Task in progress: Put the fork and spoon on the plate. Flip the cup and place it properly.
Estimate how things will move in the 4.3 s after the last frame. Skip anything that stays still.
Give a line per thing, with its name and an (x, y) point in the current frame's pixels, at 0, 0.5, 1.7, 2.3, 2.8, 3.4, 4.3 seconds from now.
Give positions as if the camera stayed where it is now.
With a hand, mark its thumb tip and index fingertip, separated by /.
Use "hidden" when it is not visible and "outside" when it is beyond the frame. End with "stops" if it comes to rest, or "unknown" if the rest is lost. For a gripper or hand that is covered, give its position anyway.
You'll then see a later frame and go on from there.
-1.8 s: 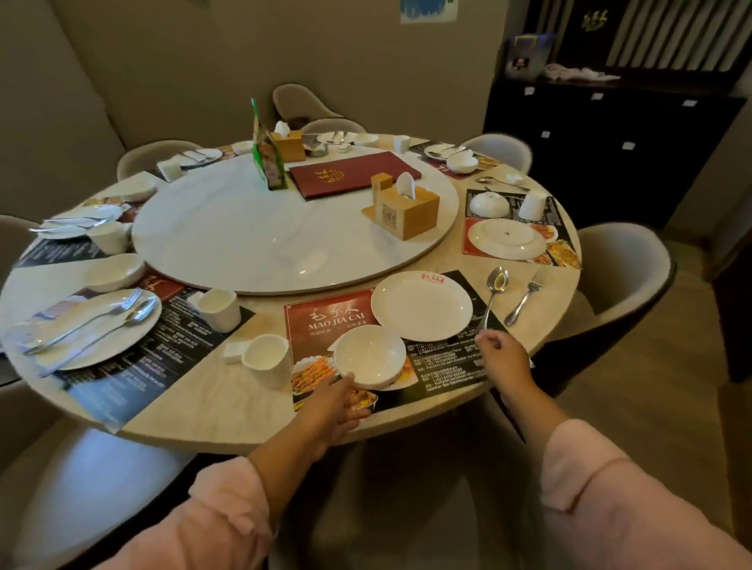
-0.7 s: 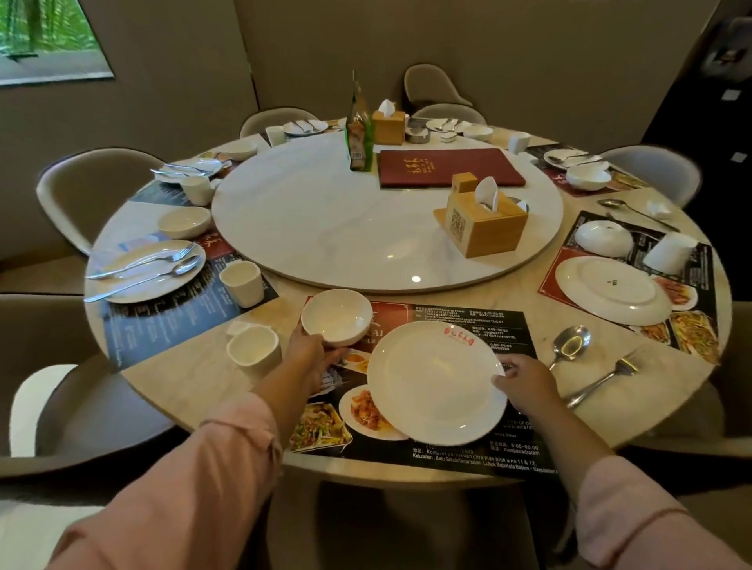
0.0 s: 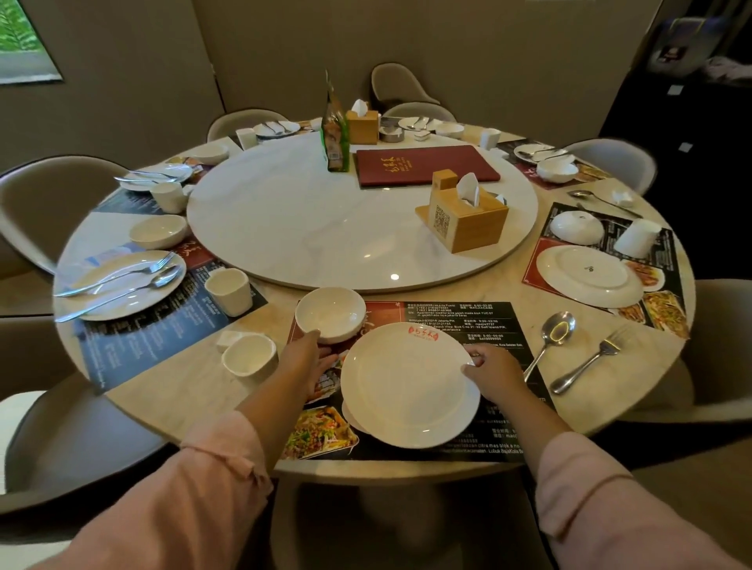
metal spoon: (548, 342) (548, 342) (448, 364) (438, 374) (441, 365) stops
metal fork: (587, 363) (590, 361) (572, 361) (557, 359) (395, 382) (383, 382) (387, 414)
small white cup: (250, 360) (250, 360) (250, 360) (250, 360) (250, 360) (250, 360) (330, 344)
white ceramic chopstick rest: (228, 338) (228, 338) (228, 338) (228, 338) (228, 338) (228, 338) (258, 338)
left hand: (320, 334)/(313, 339) (441, 341)/(432, 323) (449, 368)/(444, 368) (445, 375)/(433, 378) (329, 391)/(315, 361) (182, 367)/(182, 359) (252, 341)/(253, 324)
right hand: (465, 365)/(462, 347) (585, 345)/(599, 366) (563, 356)/(562, 363) (552, 350)/(548, 355) (392, 378)/(390, 376) (374, 356)/(389, 358) (308, 359)/(334, 315)

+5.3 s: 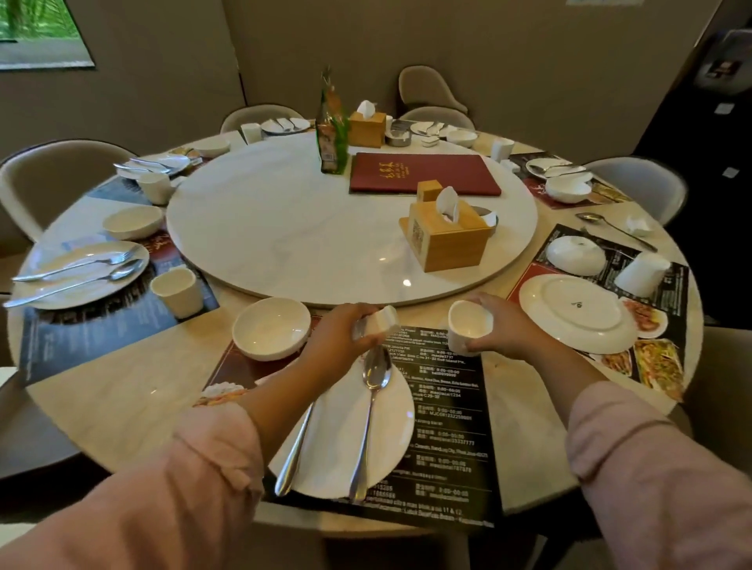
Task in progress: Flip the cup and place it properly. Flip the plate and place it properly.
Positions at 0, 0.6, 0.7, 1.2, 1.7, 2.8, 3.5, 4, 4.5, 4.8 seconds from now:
white ceramic chopstick rest: (378, 322) (419, 337) (420, 341) (418, 340) (412, 338) stops
white plate with red logo: (577, 311) (577, 311) (577, 311) (577, 311) (577, 311) (577, 311) (577, 311) (573, 315) (590, 307) (593, 289)
left hand: (386, 333)/(379, 304) (417, 345)/(418, 325) (418, 347)/(419, 328) (419, 349)/(410, 307) (453, 396)/(423, 345) outside/(730, 416) (583, 285)/(546, 299) (535, 296)/(520, 310) (558, 291)/(537, 304) (553, 274)/(536, 284)
right hand: (459, 346)/(461, 300) (464, 357)/(471, 313) (463, 359)/(470, 318) (468, 375)/(493, 314) (528, 389)/(563, 344) outside (625, 324)/(621, 292) (594, 310)/(582, 284) (631, 296)/(597, 279) (653, 290)/(623, 267)

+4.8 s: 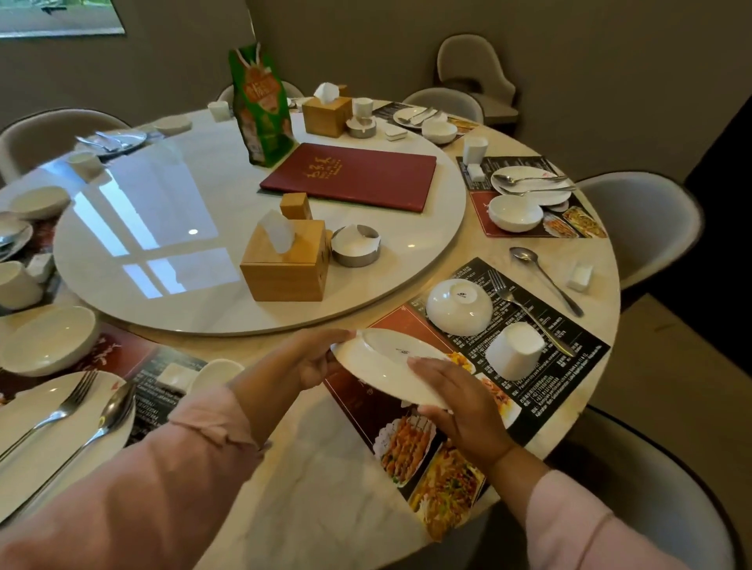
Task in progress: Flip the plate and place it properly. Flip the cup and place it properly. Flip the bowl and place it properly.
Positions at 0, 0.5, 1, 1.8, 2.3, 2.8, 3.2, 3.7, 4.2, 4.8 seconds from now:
white plate with red logo: (394, 367) (409, 364) (403, 395) stops
small white cup: (515, 350) (515, 350) (515, 350) (515, 350) (515, 350) (507, 357) (512, 318) (530, 340) stops
left hand: (356, 337)/(353, 342) (345, 313)/(371, 330) (358, 322)/(374, 344) (583, 441)/(542, 409) (544, 428)/(500, 387) (481, 376)/(447, 359) (501, 373)/(473, 355) (489, 356)/(463, 342) (468, 278)/(456, 280) (442, 258)/(456, 276)
right hand: (418, 394)/(412, 351) (474, 316)/(456, 329) (466, 367)/(468, 356) (625, 436)/(609, 413) (608, 382)/(600, 355) (522, 374)/(487, 342) (518, 326)/(498, 311) (539, 368)/(516, 325) (504, 293)/(478, 256) (482, 305)/(437, 278)

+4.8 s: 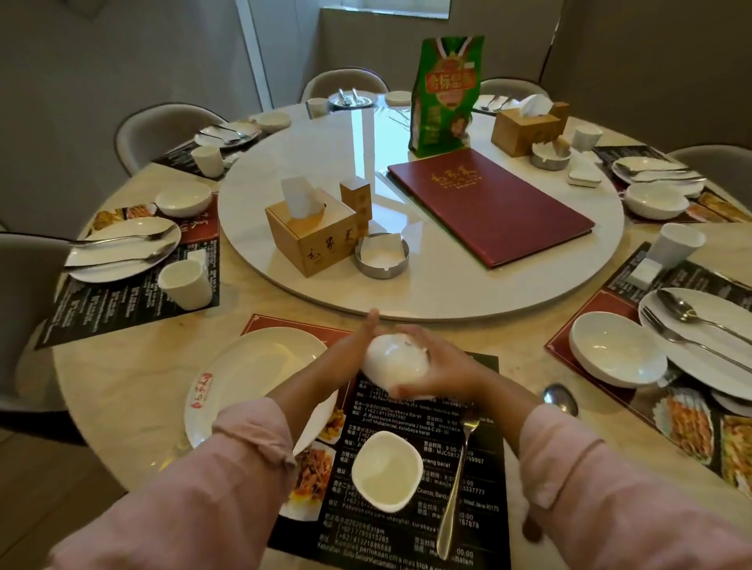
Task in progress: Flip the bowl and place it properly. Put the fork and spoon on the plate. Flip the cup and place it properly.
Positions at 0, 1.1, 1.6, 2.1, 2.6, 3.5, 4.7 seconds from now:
metal spoon: (556, 405) (556, 405) (556, 405) (556, 405) (548, 453) (557, 473) (495, 514)
white ceramic chopstick rest: hidden hidden (608, 507) (643, 500) (636, 505) (640, 504) (608, 549)
left hand: (378, 307)/(406, 343) (426, 357)/(414, 333) (577, 557)/(537, 466) outside/(518, 474) (561, 466)/(533, 441) (547, 465)/(537, 465) (204, 434)/(200, 400)
right hand: (390, 390)/(394, 332) (499, 358)/(492, 354) (593, 523)/(578, 470) (627, 506)/(637, 474) (635, 522)/(625, 476) (613, 498)/(610, 460) (390, 435)/(415, 390)

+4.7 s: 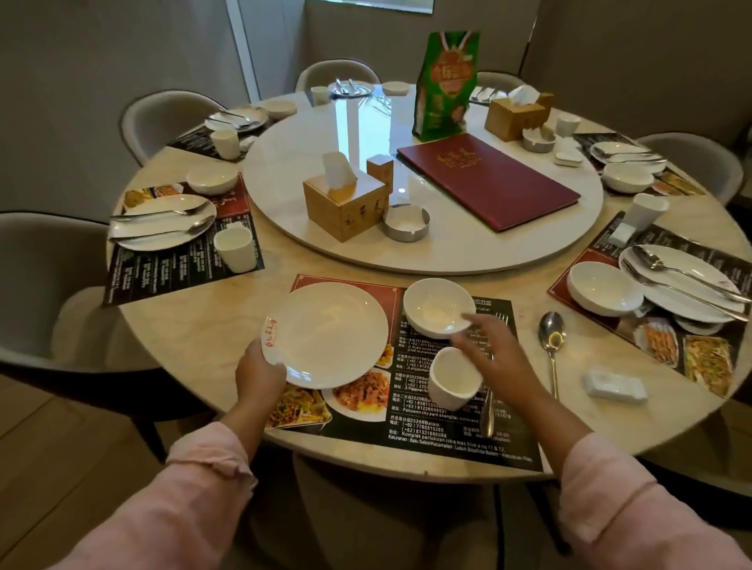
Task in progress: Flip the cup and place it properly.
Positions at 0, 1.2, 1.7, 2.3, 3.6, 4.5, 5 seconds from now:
white plate with red logo: (325, 334) (325, 364) (328, 367) (355, 363) (411, 360) stops
small white cup: (454, 377) (454, 377) (454, 377) (453, 377) (513, 278) (533, 282) (514, 284)
small white bowl: (438, 307) (312, 270) (314, 273) (312, 274) (314, 272) (317, 294) (317, 294)
metal fork: (489, 400) (489, 400) (489, 400) (489, 400) (489, 400) (492, 378) (421, 356)
left hand: (280, 365)/(270, 341) (258, 381)/(259, 350) (260, 378)/(264, 348) (296, 378)/(289, 346) (326, 292)/(325, 284) (493, 364)/(490, 358) (433, 328)/(429, 333)
right hand: (450, 339)/(459, 315) (331, 272)/(341, 273) (331, 272)/(344, 279) (426, 384)/(434, 333) (497, 290)/(526, 256) (524, 299)/(532, 254) (507, 299)/(504, 257)

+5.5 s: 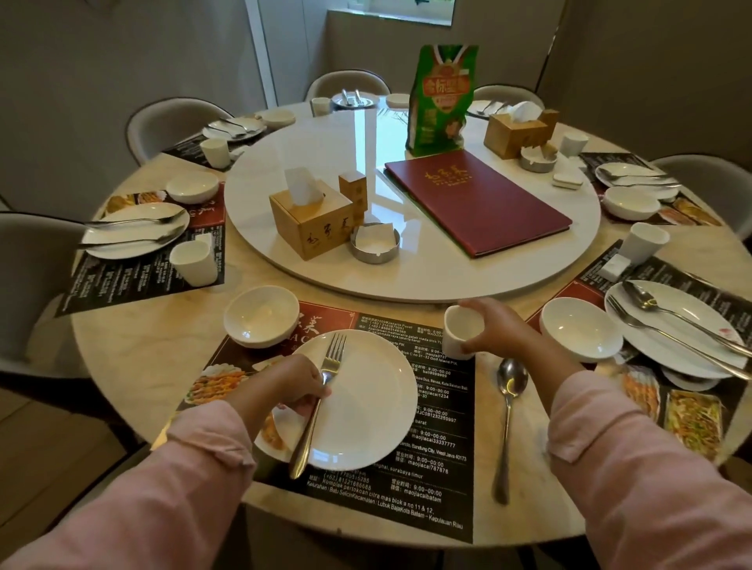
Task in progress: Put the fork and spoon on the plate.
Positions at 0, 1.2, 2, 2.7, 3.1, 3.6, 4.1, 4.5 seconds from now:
metal spoon: (508, 425) (514, 403) (325, 396) (358, 417) (358, 418) (362, 412) stops
white ceramic chopstick rest: hidden (600, 442) (421, 302) (399, 326) (402, 329) (413, 332) stops
left hand: (329, 392)/(320, 398) (508, 400)/(503, 412) (342, 379)/(340, 379) (371, 399)/(363, 394) (371, 405)/(361, 400) (367, 373)/(351, 378) (362, 447)/(356, 403) (379, 444)/(361, 403)
right hand: (459, 347)/(459, 299) (575, 447)/(586, 424) (417, 312)/(430, 289) (411, 332)/(413, 316) (415, 334)/(416, 323) (412, 293)/(428, 283) (460, 455)/(470, 429) (499, 486)/(503, 437)

